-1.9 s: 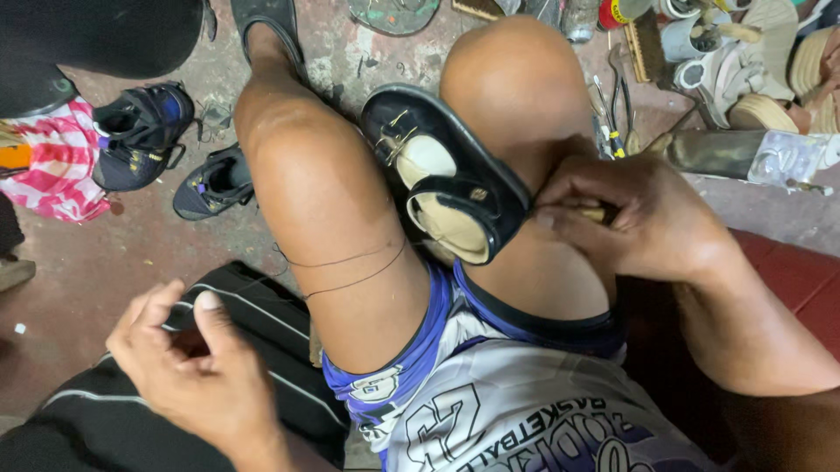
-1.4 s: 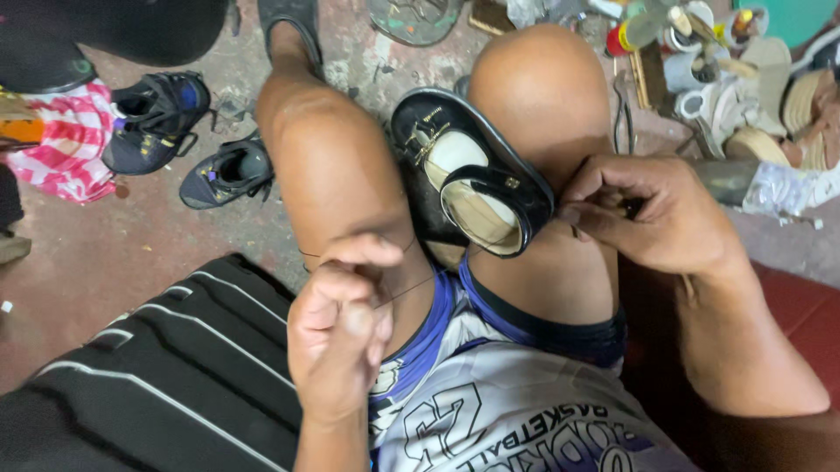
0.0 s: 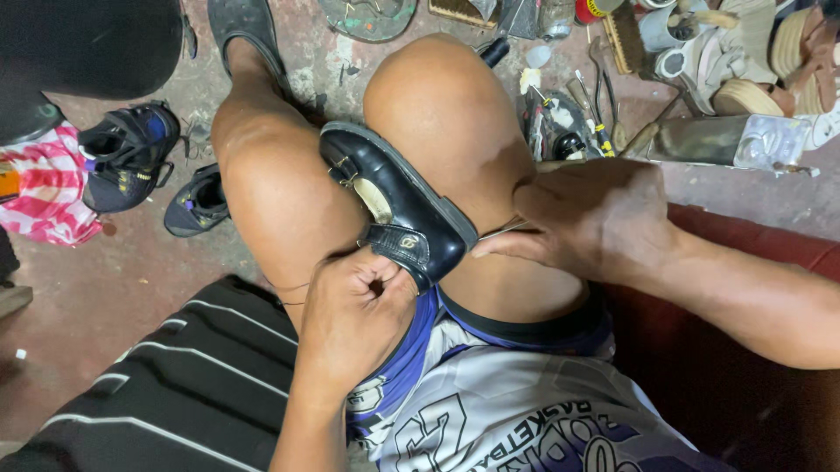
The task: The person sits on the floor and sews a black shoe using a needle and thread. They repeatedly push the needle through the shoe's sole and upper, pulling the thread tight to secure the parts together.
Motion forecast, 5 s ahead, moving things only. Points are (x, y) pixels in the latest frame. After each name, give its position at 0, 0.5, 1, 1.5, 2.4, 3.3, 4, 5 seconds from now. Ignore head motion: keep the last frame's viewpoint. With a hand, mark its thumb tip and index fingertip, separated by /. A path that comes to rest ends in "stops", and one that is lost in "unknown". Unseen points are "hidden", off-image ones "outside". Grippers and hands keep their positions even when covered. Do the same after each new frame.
wooden-handled stitching awl: (518, 226) (564, 237) (545, 252) hidden hidden (524, 275) (509, 249) (502, 243)
black sewing thread: (297, 291) (487, 246) (496, 243) (440, 272) (497, 230) (349, 273) (343, 287) (313, 246)
left hand: (409, 270)/(393, 288) (399, 297)/(373, 290) (482, 267)/(472, 251) (429, 275)/(422, 269) (505, 294)/(437, 207) (346, 304)/(317, 262) (252, 305)/(240, 355) (407, 263)/(390, 270)
right hand: (485, 256)/(554, 224) (520, 256)/(567, 232) (507, 268)/(538, 242) (479, 294)/(485, 259) (612, 143)/(606, 131) (470, 321)/(467, 234) (447, 277)/(453, 200) (442, 287)/(453, 195)

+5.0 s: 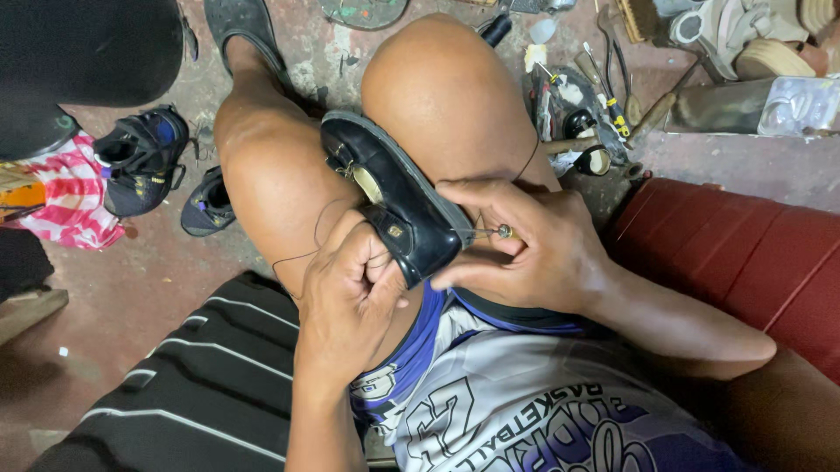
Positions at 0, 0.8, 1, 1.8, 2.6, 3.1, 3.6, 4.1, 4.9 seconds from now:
wooden-handled stitching awl: (501, 232) (537, 253) (529, 245) (484, 233) (515, 201) (528, 223) (489, 242) (485, 239) (476, 233)
black sewing thread: (315, 243) (315, 243) (311, 243) (296, 238) (338, 236) (493, 214) (322, 276) stops
left hand: (408, 256)/(391, 264) (388, 272)/(376, 277) (402, 268)/(376, 266) (384, 259)/(361, 287) (368, 274)/(340, 293) (407, 290)/(381, 260) (442, 259)/(417, 283) (442, 258)/(414, 288) (445, 256)/(405, 297)
right hand: (443, 278)/(449, 186) (513, 301)/(487, 188) (488, 306)/(484, 189) (435, 278)/(439, 185) (495, 208)/(510, 235) (529, 189)/(498, 229) (509, 248)/(479, 227) (514, 253)/(477, 226) (520, 249)/(487, 225)

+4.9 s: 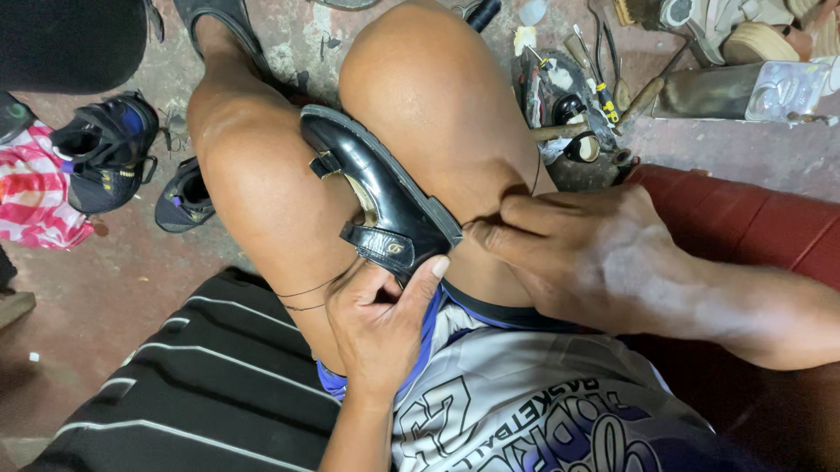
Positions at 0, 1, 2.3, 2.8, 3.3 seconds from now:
black strap shoe: (381, 194) (396, 193) (390, 204) (391, 208) (380, 199)
wooden-handled stitching awl: (472, 236) (538, 208) (492, 235) (585, 178) (557, 232)
black sewing thread: (307, 292) (363, 289) (294, 301) (506, 219) (512, 223)
left hand: (439, 260)/(399, 304) (333, 350)/(338, 342) (406, 278)/(400, 299) (403, 292)/(389, 282) (485, 261)/(477, 251)
right hand: (519, 252)/(485, 227) (502, 228)/(505, 216) (499, 249)/(523, 210) (553, 206)/(612, 179) (521, 259)/(540, 219)

